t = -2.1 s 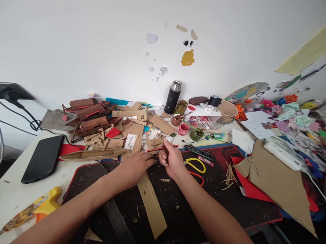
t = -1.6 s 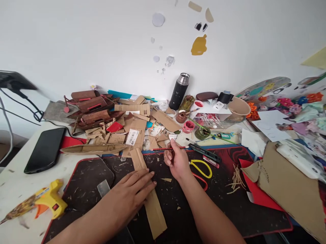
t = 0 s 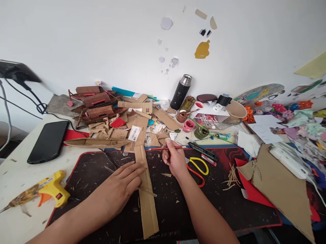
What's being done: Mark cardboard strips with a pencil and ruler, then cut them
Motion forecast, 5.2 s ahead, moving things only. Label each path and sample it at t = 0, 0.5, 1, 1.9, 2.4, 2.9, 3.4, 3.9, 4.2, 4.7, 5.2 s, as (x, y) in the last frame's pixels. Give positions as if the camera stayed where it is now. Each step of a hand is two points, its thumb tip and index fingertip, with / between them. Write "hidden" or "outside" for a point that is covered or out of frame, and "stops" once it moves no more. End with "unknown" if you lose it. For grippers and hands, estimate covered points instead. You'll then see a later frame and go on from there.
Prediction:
red pencil: (170, 148) (161, 149) (159, 146) (157, 147) (157, 148) (157, 147) (161, 147) (161, 148) (157, 148) (156, 149) (161, 147)
left hand: (133, 183)/(147, 178) (138, 185)/(149, 179) (140, 185)/(149, 179) (143, 184)/(148, 178) stops
right hand: (167, 138)/(164, 148) (157, 140)/(154, 150) (153, 137)/(152, 148) (152, 139)/(149, 149) (151, 139)/(149, 149) (152, 139)/(149, 149) (157, 138)/(154, 148) (157, 138)/(155, 149) (152, 140)/(150, 150) (150, 141)/(150, 151) (159, 139)/(156, 149)

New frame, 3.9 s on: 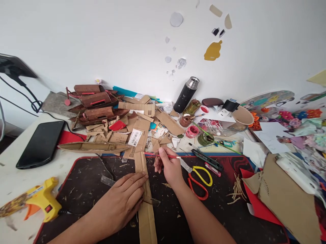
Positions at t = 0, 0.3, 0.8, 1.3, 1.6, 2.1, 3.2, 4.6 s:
long cardboard strip: (146, 197) (146, 197) (146, 197) (146, 197) (146, 197) (146, 197) (146, 197) (154, 194)
clear plastic ruler: (130, 191) (131, 191) (131, 191) (130, 192) (130, 191) (131, 191) (129, 189) (137, 190)
left hand: (141, 195)/(148, 189) (141, 195)/(148, 189) (141, 195)/(148, 191) (141, 194)/(148, 189) (142, 194)/(148, 189) (143, 199)/(149, 189) (137, 200)/(138, 205) (136, 189)/(142, 171)
right hand: (160, 146)/(156, 156) (154, 148)/(151, 157) (152, 148)/(151, 159) (161, 147)/(157, 156) (163, 146)/(158, 155) (161, 147)/(157, 155) stops

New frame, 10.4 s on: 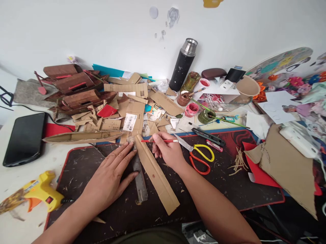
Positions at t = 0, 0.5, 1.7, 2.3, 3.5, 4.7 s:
red pencil: (160, 141) (160, 141) (160, 141) (159, 141) (155, 147) (155, 146)
right hand: (152, 133)/(151, 142) (152, 133)/(152, 143) (152, 133)/(151, 143) (152, 134)/(152, 143) (149, 139)/(146, 149) (150, 138)/(146, 148)

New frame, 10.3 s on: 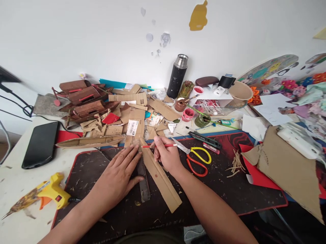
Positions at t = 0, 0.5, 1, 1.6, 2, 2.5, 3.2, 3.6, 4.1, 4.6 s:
long cardboard strip: (158, 174) (161, 173) (154, 178) (152, 180) (153, 178) (151, 177) (152, 178) (152, 178) (146, 185) (146, 185)
red pencil: (159, 146) (163, 143) (154, 149) (158, 146) (159, 146) (166, 143) (161, 144) (160, 144) stops
clear plastic ruler: (142, 170) (142, 175) (142, 175) (137, 181) (145, 187) (149, 161) (149, 170) (147, 170) (144, 175) (135, 178)
left hand: (144, 176)/(144, 151) (151, 183)/(154, 162) (140, 188)/(151, 167) (129, 182)/(142, 179) (138, 184)/(150, 189) (146, 169)/(153, 164) (146, 178)/(150, 167) (151, 176)/(153, 164) (145, 182)/(150, 167) (153, 180)/(150, 180)
right hand: (154, 135)/(152, 148) (159, 132)/(155, 145) (150, 138)/(147, 151) (154, 136)/(150, 148) (155, 135)/(151, 147) (164, 131)/(158, 143) (159, 132)/(155, 146) (157, 134)/(153, 146) (152, 137)/(150, 149) (154, 136)/(152, 149)

